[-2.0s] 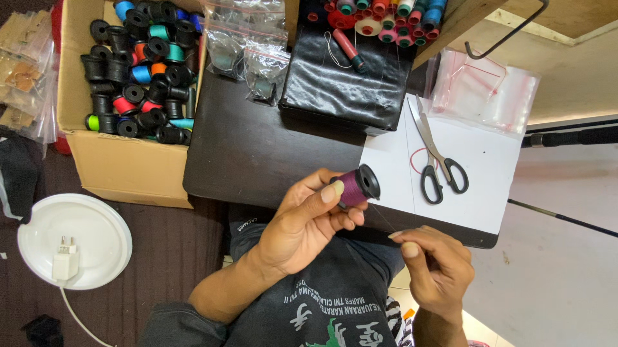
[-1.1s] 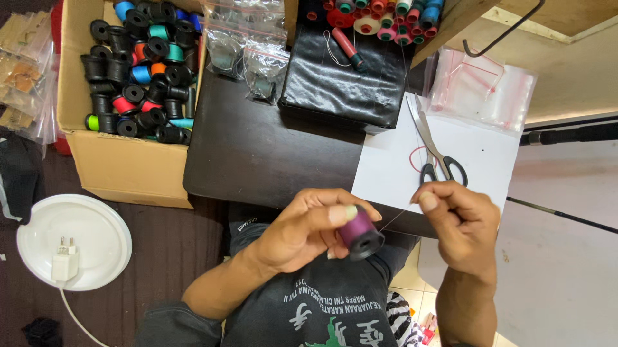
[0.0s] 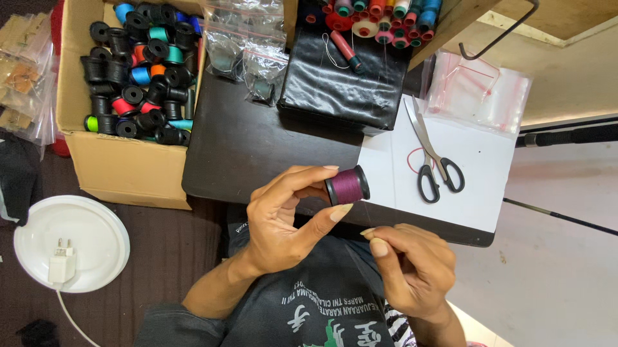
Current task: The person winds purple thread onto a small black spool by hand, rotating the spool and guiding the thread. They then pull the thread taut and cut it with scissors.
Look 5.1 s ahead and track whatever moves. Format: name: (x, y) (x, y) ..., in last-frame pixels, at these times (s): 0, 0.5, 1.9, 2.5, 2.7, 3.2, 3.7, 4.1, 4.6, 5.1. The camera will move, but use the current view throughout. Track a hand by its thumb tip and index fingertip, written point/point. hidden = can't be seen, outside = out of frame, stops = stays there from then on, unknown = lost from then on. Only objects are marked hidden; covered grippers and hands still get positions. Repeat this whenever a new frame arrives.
small black spool of purple thread: (348, 186) (345, 185) (355, 233) (359, 223) (360, 212) (353, 203) (351, 188) (348, 173) (349, 182) (347, 225)
left hand: (345, 208)/(334, 171) (348, 214)/(328, 177) (338, 210)/(371, 223) (355, 237)/(359, 204) (356, 232)/(353, 192) (348, 224)/(341, 189) (337, 196)/(341, 177) (332, 181)/(337, 168) (327, 178)/(344, 188) (337, 207)/(362, 205)
right hand: (377, 242)/(372, 233) (392, 251)/(379, 238) (398, 208)/(392, 209) (406, 234)/(407, 234) (389, 251)/(387, 244) (380, 249)/(374, 242) (376, 222)/(364, 208) (385, 225)/(378, 219) (395, 217)/(391, 218) (384, 215)/(384, 219)

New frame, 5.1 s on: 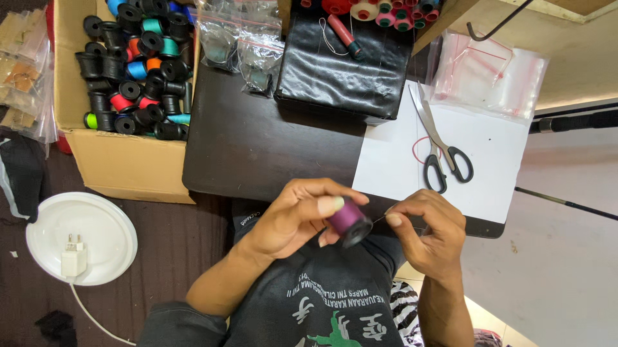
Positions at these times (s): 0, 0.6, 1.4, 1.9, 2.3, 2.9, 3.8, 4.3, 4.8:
small black spool of purple thread: (348, 221) (346, 222) (341, 182) (331, 182) (328, 176) (341, 179) (340, 181) (345, 210) (348, 234)
left hand: (337, 202)/(363, 200) (347, 225)/(353, 201) (337, 203)/(331, 175) (328, 206)/(316, 172) (321, 198)/(313, 169) (324, 189)/(330, 171) (319, 182)/(336, 174) (329, 191)/(356, 201) (345, 228)/(358, 215)
right hand: (387, 209)/(388, 213) (415, 218)/(426, 226) (379, 242)/(377, 236) (376, 233)/(370, 225) (386, 239)/(381, 231) (381, 226)/(376, 221) (388, 229)/(385, 226) (390, 218)/(387, 217) (414, 203)/(424, 212)

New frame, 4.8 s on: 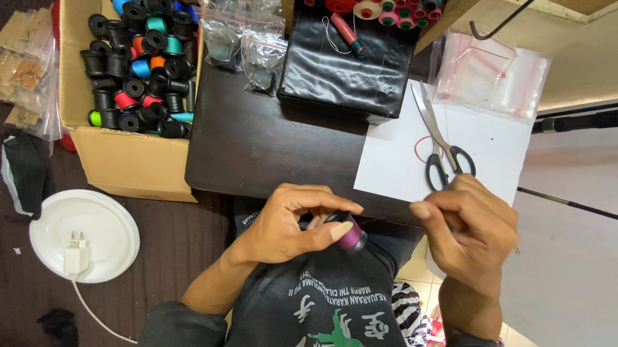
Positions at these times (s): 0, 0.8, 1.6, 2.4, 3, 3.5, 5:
small black spool of purple thread: (349, 233) (338, 185) (346, 186) (347, 191) (345, 235) (348, 203) (355, 187)
left hand: (345, 227)/(358, 214) (334, 203)/(325, 173) (327, 190)/(338, 179) (325, 177)/(353, 195) (340, 224)/(358, 214) (344, 211)/(343, 184) (331, 193)/(344, 180)
right hand: (414, 201)/(424, 211) (365, 241)/(361, 234) (380, 219)/(372, 218) (388, 213)/(393, 226) (391, 199)/(398, 212) (373, 245)/(381, 242) (388, 213)/(380, 203)

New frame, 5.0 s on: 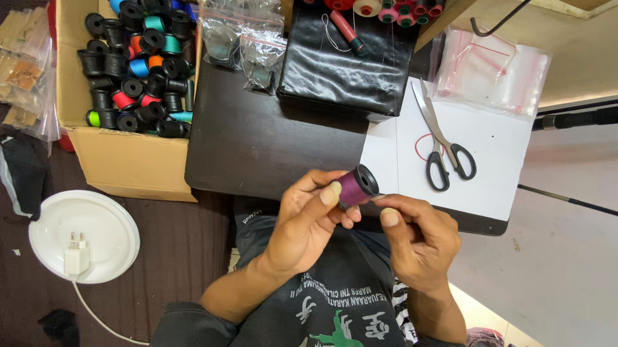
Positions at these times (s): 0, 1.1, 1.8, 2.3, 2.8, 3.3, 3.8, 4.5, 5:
small black spool of purple thread: (355, 186) (346, 234) (340, 192) (353, 194) (360, 195) (365, 195) (367, 193) (355, 179) (345, 172)
left hand: (332, 192)/(345, 179) (338, 218)/(357, 208) (339, 205)/(333, 177) (349, 217)/(338, 188) (351, 217)/(349, 184) (356, 211)/(354, 183) (352, 201)/(355, 179) (346, 199)/(342, 169) (332, 186)/(333, 165)
right hand: (388, 212)/(380, 202) (390, 202)/(394, 214) (367, 239)/(363, 232) (378, 224)/(372, 198) (377, 207)/(377, 184) (378, 204)/(379, 184) (380, 204)/(383, 182) (391, 204)/(388, 190) (407, 221)/(407, 220)

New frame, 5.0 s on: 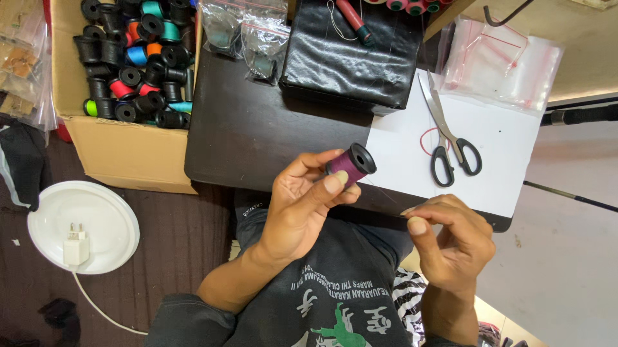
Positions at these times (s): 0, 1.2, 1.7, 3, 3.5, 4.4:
small black spool of purple thread: (351, 166) (357, 175) (363, 195) (345, 178) (337, 171) (351, 181)
left hand: (337, 180)/(338, 159) (334, 175)/(354, 170) (341, 181)/(371, 176) (341, 195)/(335, 166) (332, 197)/(318, 169) (325, 173)/(348, 165)
right hand: (413, 217)/(412, 216) (413, 208)/(409, 212) (410, 202)/(408, 202) (373, 229)/(369, 222) (375, 218)/(366, 212) (391, 205)/(397, 219)

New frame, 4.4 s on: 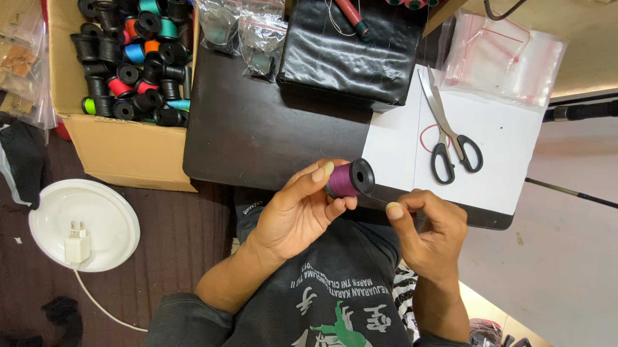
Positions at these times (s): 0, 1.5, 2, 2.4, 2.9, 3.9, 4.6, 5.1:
small black spool of purple thread: (350, 179) (341, 171) (346, 167) (324, 156) (343, 180) (357, 200) (345, 179) (353, 178)
left hand: (323, 171)/(347, 163) (338, 195)/(325, 166) (333, 184)/(328, 162) (304, 166)/(310, 147) (317, 171)/(344, 163) (346, 215)/(350, 186) (333, 192)/(330, 170) (329, 172)/(348, 163)
right hand: (390, 203)/(396, 217) (374, 220)/(366, 207) (391, 211)/(386, 211) (397, 216)/(406, 233) (405, 199)/(414, 222) (379, 248)/(374, 238) (372, 220)/(365, 202) (377, 197)/(368, 193)

